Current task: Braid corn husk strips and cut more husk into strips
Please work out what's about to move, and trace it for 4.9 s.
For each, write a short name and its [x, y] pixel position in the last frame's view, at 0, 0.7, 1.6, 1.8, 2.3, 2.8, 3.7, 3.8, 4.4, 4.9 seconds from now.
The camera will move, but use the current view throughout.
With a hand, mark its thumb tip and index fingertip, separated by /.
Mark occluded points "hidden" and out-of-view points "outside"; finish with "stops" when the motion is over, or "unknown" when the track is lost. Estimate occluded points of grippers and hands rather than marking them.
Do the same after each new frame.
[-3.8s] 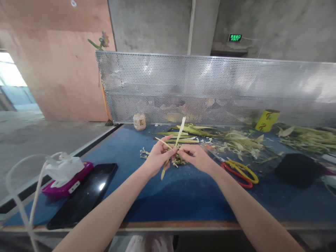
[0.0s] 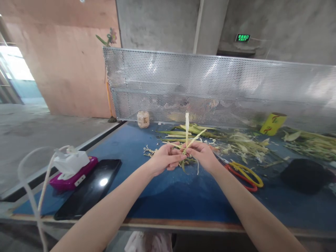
pale green corn husk braid: [186, 149] [181, 148] [180, 145] [181, 145] [181, 145] [177, 145] [180, 149] [181, 148] [179, 148] [178, 150]
left hand: [188, 156]/[184, 145] [183, 152]/[180, 142] [181, 148]/[176, 136] [181, 148]/[174, 133] [183, 149]/[175, 133] [178, 147]/[170, 133] [181, 152]/[174, 137] [181, 151]/[175, 135] [180, 149]/[172, 135] [182, 152]/[175, 138]
right hand: [184, 149]/[183, 152] [184, 150]/[182, 150] [184, 147]/[184, 147] [183, 147]/[184, 148] [184, 146]/[185, 146] [181, 153]/[179, 158] [181, 150]/[182, 152] [181, 149]/[183, 151] [182, 148]/[181, 150] [183, 155]/[176, 152]

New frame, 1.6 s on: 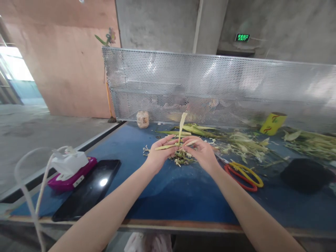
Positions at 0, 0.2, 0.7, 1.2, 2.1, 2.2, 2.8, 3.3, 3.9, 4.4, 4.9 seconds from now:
left hand: [180, 148]/[175, 136] [180, 148]/[174, 133] [182, 149]/[175, 133] [177, 147]/[169, 133] [180, 152]/[174, 137] [180, 151]/[174, 136] [180, 149]/[171, 135] [181, 152]/[174, 138] [182, 146]/[176, 134] [179, 144]/[178, 136] [187, 150]/[189, 140]
right hand: [183, 147]/[183, 148] [182, 148]/[183, 148] [183, 146]/[184, 146] [180, 153]/[178, 158] [180, 151]/[182, 152] [181, 149]/[183, 152] [181, 148]/[180, 150] [182, 156]/[175, 153] [185, 149]/[177, 144] [182, 152]/[176, 145] [184, 149]/[185, 145]

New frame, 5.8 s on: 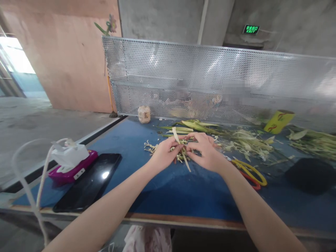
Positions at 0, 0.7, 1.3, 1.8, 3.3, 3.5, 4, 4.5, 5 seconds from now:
pale green corn husk braid: [182, 146] [183, 146] [181, 148] [179, 144] [183, 140] [183, 139] [188, 141] [190, 141] [191, 144]
left hand: [184, 145]/[188, 135] [184, 146]/[188, 137] [183, 146]/[183, 138] [180, 141]/[177, 134] [185, 147]/[177, 127] [183, 145]/[174, 125] [187, 146]/[174, 121] [185, 145]/[174, 124] [185, 146]/[175, 126]
right hand: [189, 152]/[190, 156] [189, 150]/[191, 153] [186, 152]/[187, 152] [180, 152]/[178, 141] [189, 143]/[181, 134] [189, 144]/[182, 131] [196, 136]/[193, 127] [189, 140]/[187, 142] [185, 145]/[183, 145]

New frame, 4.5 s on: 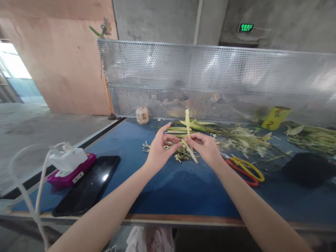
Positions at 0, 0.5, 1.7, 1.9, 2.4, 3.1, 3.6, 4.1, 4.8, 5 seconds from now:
pale green corn husk braid: [186, 141] [188, 143] [180, 141] [181, 141] [180, 143] [181, 141] [182, 145] [181, 141] stops
left hand: [182, 145]/[171, 124] [182, 146]/[171, 127] [184, 145]/[170, 122] [183, 144]/[170, 124] [185, 147]/[174, 125] [181, 141]/[169, 124] [184, 149]/[158, 118] [180, 144]/[153, 121] [180, 141]/[156, 121] [181, 142]/[154, 117]
right hand: [186, 140]/[184, 141] [182, 145]/[180, 145] [183, 145]/[187, 135] [184, 146]/[186, 133] [184, 146]/[186, 134] [184, 144]/[183, 136] [180, 148]/[178, 147] [185, 140]/[181, 138] [181, 146]/[177, 139] [180, 147]/[179, 134]

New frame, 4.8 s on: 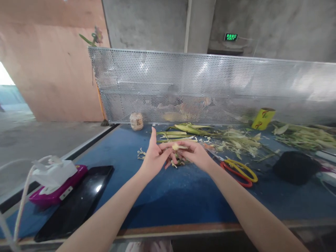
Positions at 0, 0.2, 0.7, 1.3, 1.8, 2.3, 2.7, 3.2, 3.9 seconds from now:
left hand: [175, 147]/[151, 128] [177, 148]/[149, 125] [178, 150]/[154, 122] [181, 154]/[155, 129] [180, 154]/[160, 129] [173, 143]/[153, 131] [175, 146]/[155, 129] [178, 152]/[161, 131] [181, 153]/[164, 130]
right hand: [177, 152]/[172, 146] [175, 153]/[174, 140] [177, 153]/[177, 150] [179, 146]/[178, 146] [183, 145]/[183, 141] [175, 150]/[171, 148] [173, 151]/[176, 158] [176, 148]/[174, 151] [180, 142]/[181, 148]

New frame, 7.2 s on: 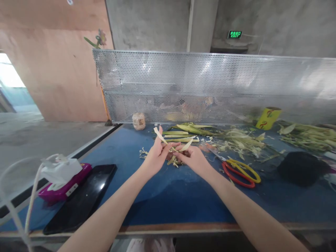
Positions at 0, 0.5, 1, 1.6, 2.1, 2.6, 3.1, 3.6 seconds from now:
pale green corn husk braid: [176, 150] [182, 146] [181, 145] [179, 150] stops
left hand: [172, 143]/[160, 126] [178, 149]/[171, 129] [181, 150]/[168, 130] [181, 152]/[166, 130] [173, 144]/[158, 130] [175, 147]/[159, 130] [178, 151]/[163, 132] [181, 155]/[171, 143]
right hand: [173, 155]/[172, 155] [179, 147]/[179, 147] [180, 144]/[181, 146] [179, 145]/[170, 141] [178, 145]/[176, 157] [176, 149]/[179, 158] [176, 150]/[177, 149] [176, 150]/[178, 149]

